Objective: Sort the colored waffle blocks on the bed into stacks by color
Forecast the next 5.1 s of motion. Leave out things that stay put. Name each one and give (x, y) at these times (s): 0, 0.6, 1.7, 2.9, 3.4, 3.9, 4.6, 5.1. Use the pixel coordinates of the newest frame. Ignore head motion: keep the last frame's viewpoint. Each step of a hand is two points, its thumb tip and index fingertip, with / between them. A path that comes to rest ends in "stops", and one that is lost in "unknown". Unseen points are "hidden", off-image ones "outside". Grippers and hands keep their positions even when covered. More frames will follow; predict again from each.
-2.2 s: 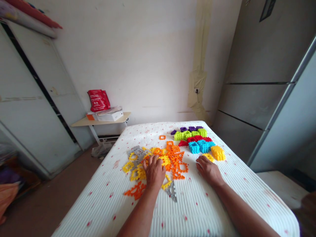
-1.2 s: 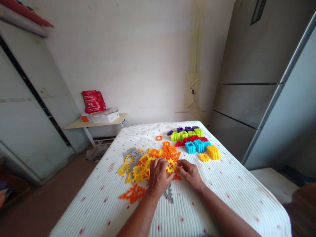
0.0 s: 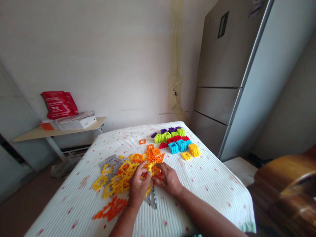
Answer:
yellow waffle block: (152, 169) (154, 168) (185, 154) (185, 154) (185, 154) (185, 154) hidden hidden
yellow waffle block: hidden hidden (145, 167) hidden (152, 167) (152, 167) (186, 152) (185, 153)
left hand: (149, 172)/(147, 162) (152, 173)/(150, 166) (136, 169)/(137, 167) (143, 170)/(146, 167) (145, 170)/(147, 168) (147, 170)/(148, 169) (138, 170)/(139, 167) (131, 170)/(135, 167)
right hand: (153, 179)/(154, 167) (155, 178)/(156, 166) (186, 157)/(188, 156) (178, 161)/(177, 162) (158, 178)/(157, 164) (156, 175)/(156, 163) (186, 156)/(188, 155) (185, 156)/(187, 153)

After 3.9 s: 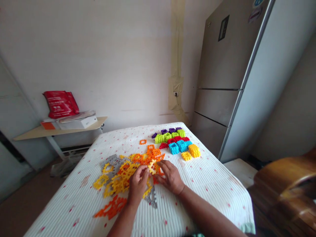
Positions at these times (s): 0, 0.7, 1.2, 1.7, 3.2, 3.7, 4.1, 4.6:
yellow waffle block: (153, 167) (186, 153) stops
yellow waffle block: hidden hidden hidden hidden (145, 170) (147, 169) (149, 169) (152, 170)
left hand: (148, 170)/(148, 168) (139, 169)/(140, 167) (132, 170)/(135, 167) (137, 174)/(131, 167) (141, 170)/(141, 167) (142, 169)/(139, 160) (146, 171)/(145, 164) (149, 171)/(148, 175)
right hand: (157, 175)/(156, 163) (186, 156)/(188, 156) (186, 156)/(187, 154) (183, 156)/(183, 155) (173, 162)/(172, 165) (159, 175)/(158, 177) (158, 176)/(153, 167) (155, 180)/(155, 161)

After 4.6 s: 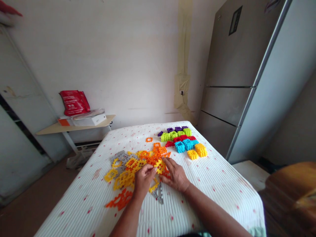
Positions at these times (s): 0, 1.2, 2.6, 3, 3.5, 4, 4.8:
yellow waffle block: (159, 167) (192, 151) (190, 153) hidden hidden hidden (192, 152)
left hand: (156, 168)/(154, 172) (149, 167)/(149, 170) (143, 168)/(135, 168) (143, 168)/(136, 165) (145, 168)/(139, 163) (141, 167)/(139, 166) (133, 163)/(136, 162)
right hand: (161, 176)/(161, 158) (193, 155)/(194, 151) (188, 156)/(186, 154) (186, 156)/(184, 154) (185, 157)/(183, 155) stops

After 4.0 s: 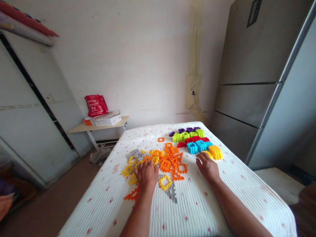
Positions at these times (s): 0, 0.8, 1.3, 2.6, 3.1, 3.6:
yellow waffle block: (155, 160) (155, 158) (154, 157) (174, 167) (175, 167) (178, 161)
left hand: (155, 165)/(153, 164) (148, 160)/(150, 160) (148, 159)/(150, 158) (174, 169)/(173, 168) (169, 168)/(173, 168) (170, 168)/(173, 164)
right hand: (198, 158)/(195, 157) (197, 158)/(195, 158) (194, 160)/(192, 162) (179, 175)/(177, 167) (180, 172)/(178, 166) (183, 168)/(183, 162)

